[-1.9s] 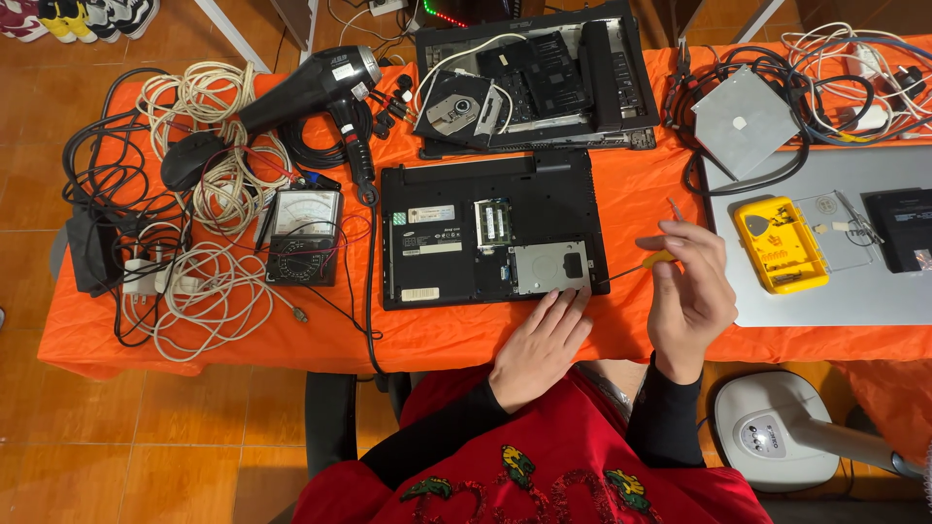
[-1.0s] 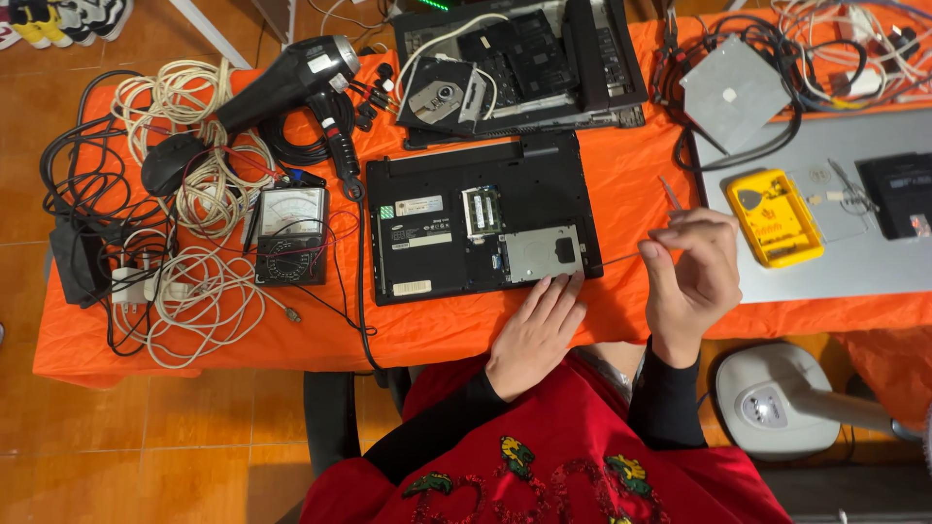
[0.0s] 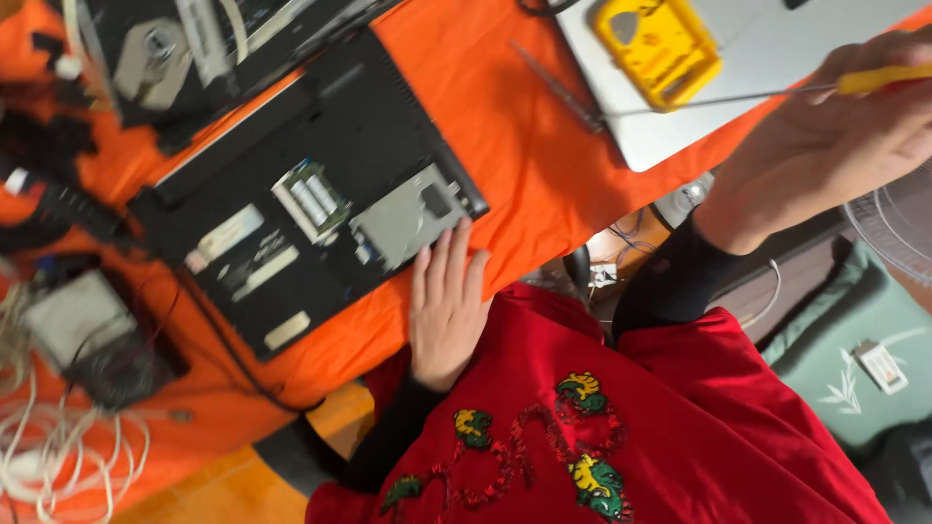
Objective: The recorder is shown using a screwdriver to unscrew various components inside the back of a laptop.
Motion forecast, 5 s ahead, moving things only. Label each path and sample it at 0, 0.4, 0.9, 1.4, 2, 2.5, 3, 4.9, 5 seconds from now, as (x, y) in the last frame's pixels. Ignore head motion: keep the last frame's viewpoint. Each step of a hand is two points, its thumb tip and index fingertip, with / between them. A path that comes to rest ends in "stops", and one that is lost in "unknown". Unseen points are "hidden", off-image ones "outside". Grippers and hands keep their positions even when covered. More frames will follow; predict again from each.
yellow and red handled screwdriver: (815, 89) (861, 46) (791, 115) (803, 151) (782, 143) hidden hidden (696, 9) (695, 8)
left hand: (487, 291)/(481, 247) (469, 269)/(484, 242) (468, 259)/(479, 243) (466, 264)/(474, 252) (463, 271)/(475, 257) (467, 265)/(479, 250) (479, 256)/(490, 238) (505, 248)/(499, 211) (477, 241)/(456, 211)
right hand: (918, 95)/(914, 69) outside/(928, 52) (916, 99)/(894, 97) (874, 118)/(850, 118) (910, 123)/(881, 126) unknown

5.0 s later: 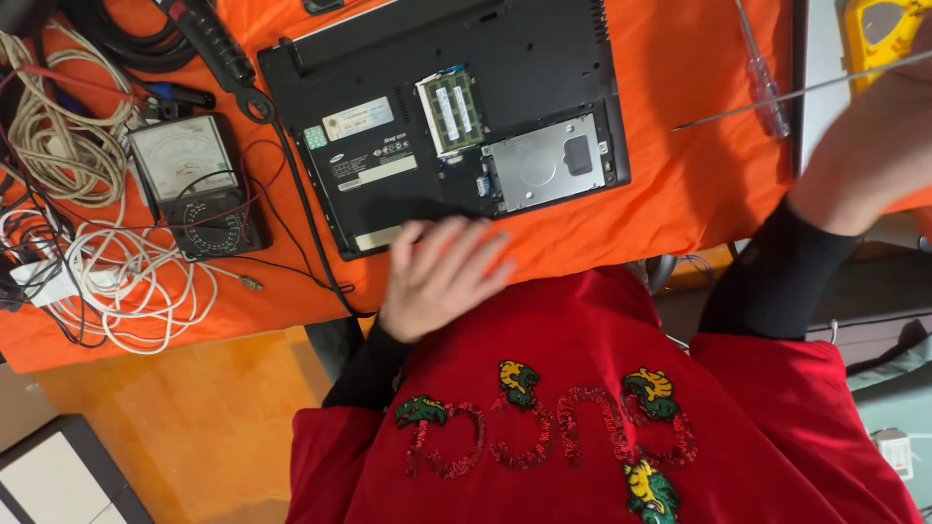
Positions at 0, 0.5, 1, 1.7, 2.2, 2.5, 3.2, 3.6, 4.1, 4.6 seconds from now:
yellow and red handled screwdriver: (845, 79) (712, 104) (658, 125) (633, 134) (636, 143) (636, 143) (638, 154) (630, 166) (546, 227) (514, 182)
left hand: (509, 266)/(501, 236) (488, 253)/(467, 212) (483, 253)/(470, 207) (483, 252)/(474, 206) (482, 252)/(473, 206) (483, 251)/(472, 205) (484, 249)/(475, 204) (486, 248)/(477, 203) (495, 299)/(478, 261) (404, 374)/(360, 357)
right hand: (900, 76)/(887, 62) (836, 73)/(814, 11) (765, 85)/(734, 68) (733, 87)/(703, 80) (733, 105)/(709, 92) (732, 106)/(708, 94) (732, 127)/(714, 110) (716, 142)/(705, 124) (535, 237)/(588, 188) (521, 183)/(548, 163)

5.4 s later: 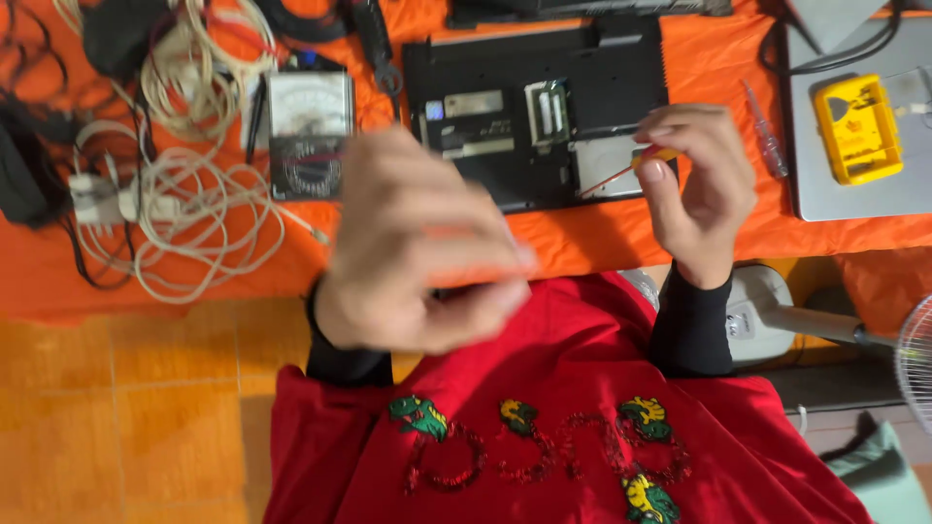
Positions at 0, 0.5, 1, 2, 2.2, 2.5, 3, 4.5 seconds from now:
yellow and red handled screwdriver: (635, 164) (671, 174) (656, 151) (653, 155) (660, 145) (661, 153) (651, 155) (668, 157)
left hand: (520, 279)/(517, 262) outside outside outside outside outside outside (339, 102)/(366, 99)
right hand: (644, 153)/(657, 137) (675, 167)/(703, 142) (654, 135)/(670, 120) (653, 148)/(681, 114) (666, 133)/(696, 102) (688, 139)/(715, 84) (663, 140)/(696, 101) (670, 147)/(707, 115)

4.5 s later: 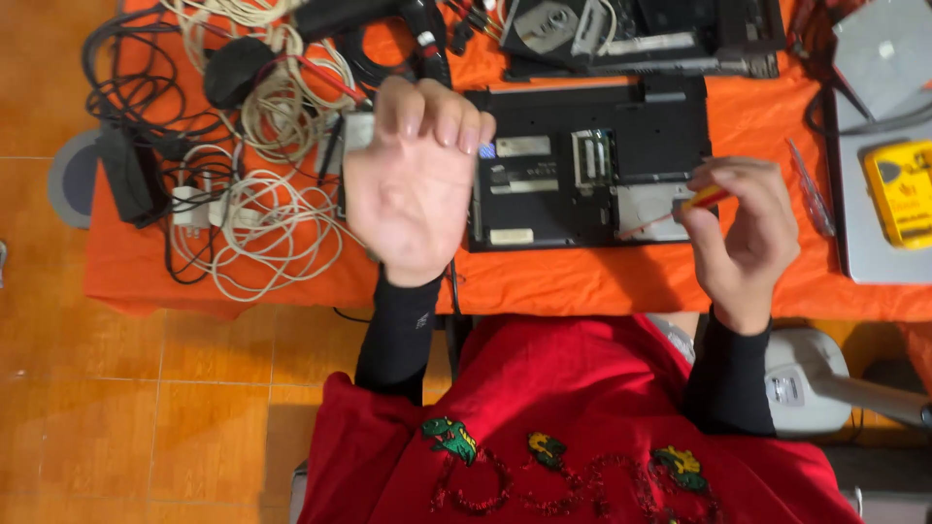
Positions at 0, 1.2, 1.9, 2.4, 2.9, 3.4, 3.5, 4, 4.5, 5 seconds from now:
yellow and red handled screwdriver: (679, 211) (712, 188) (672, 191) (659, 177) (679, 180) (673, 186) (673, 193) (670, 194) (675, 192) (675, 188)
left hand: (408, 152)/(426, 151) (364, 75)/(375, 71) (520, 114)/(517, 121) (582, 244)/(595, 157) (583, 246)/(578, 146) (582, 243)/(582, 150) (579, 244)/(581, 151) (586, 245)/(578, 140) (578, 247)/(566, 135) (578, 244)/(566, 130)
right hand: (680, 202)/(712, 177) (726, 184)/(751, 186) (673, 192)/(689, 175) (654, 173)/(667, 157) (700, 175)/(701, 154) (680, 173)/(689, 157) (676, 184)/(694, 169) (668, 188)/(691, 170) (694, 189)/(696, 171) (686, 179)/(694, 165)

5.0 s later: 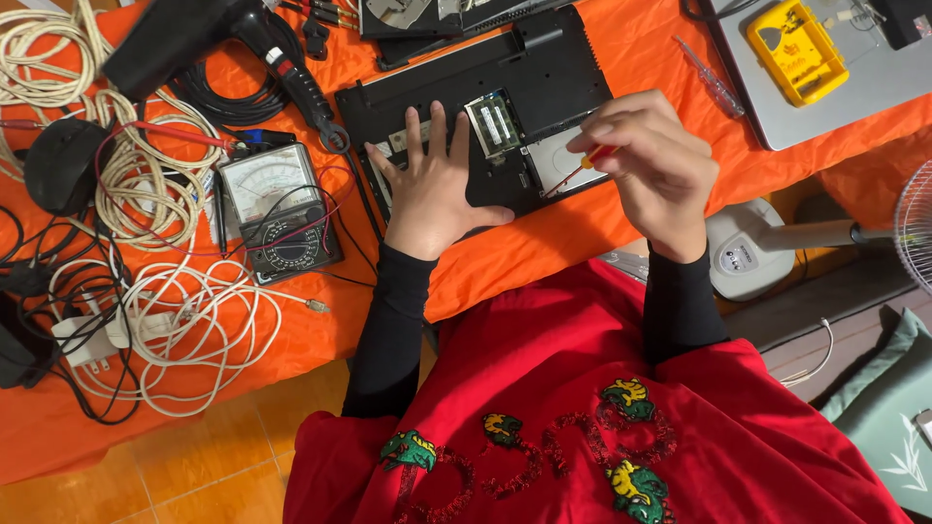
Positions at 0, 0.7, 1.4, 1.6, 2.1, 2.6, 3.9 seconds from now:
yellow and red handled screwdriver: (584, 164) (583, 158) (604, 142) (556, 180) (419, 261) (412, 251) (435, 244)
left hand: (514, 227)/(456, 116) (513, 224)/(454, 114) (516, 212)/(459, 94) (515, 192)/(458, 87) (520, 196)/(455, 77) (523, 199)/(467, 74) (519, 192)/(466, 71)
right hand: (591, 152)/(593, 136) (608, 147)/(594, 122) (603, 132)/(611, 97) (558, 182)/(539, 155) (394, 321)/(373, 317) (388, 321)/(376, 318) (405, 326)/(388, 325)

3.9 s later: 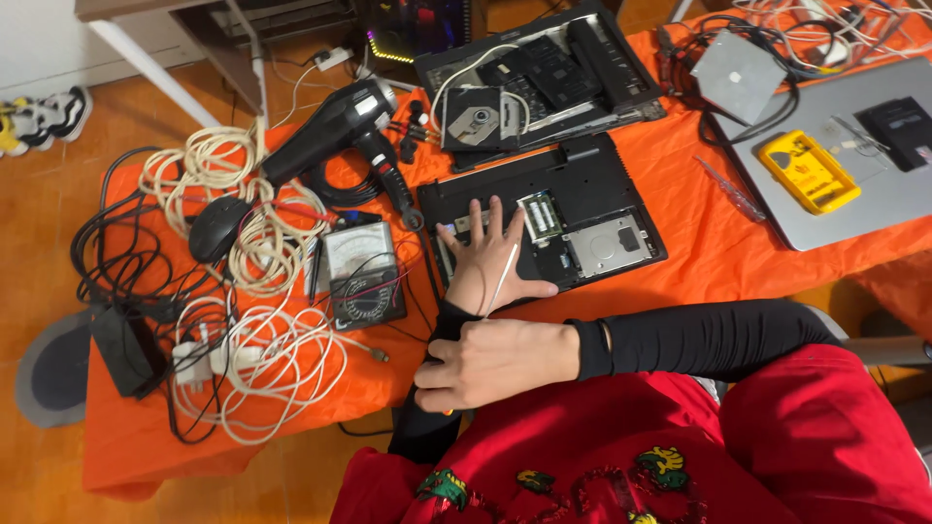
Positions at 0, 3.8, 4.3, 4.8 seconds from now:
yellow and red handled screwdriver: (485, 320) (843, 288) hidden hidden
left hand: (552, 301)/(515, 212) (528, 378)/(491, 333) (540, 330)/(556, 314) (558, 288)/(572, 270)
right hand: (452, 389)/(439, 385) outside/(920, 289) unknown

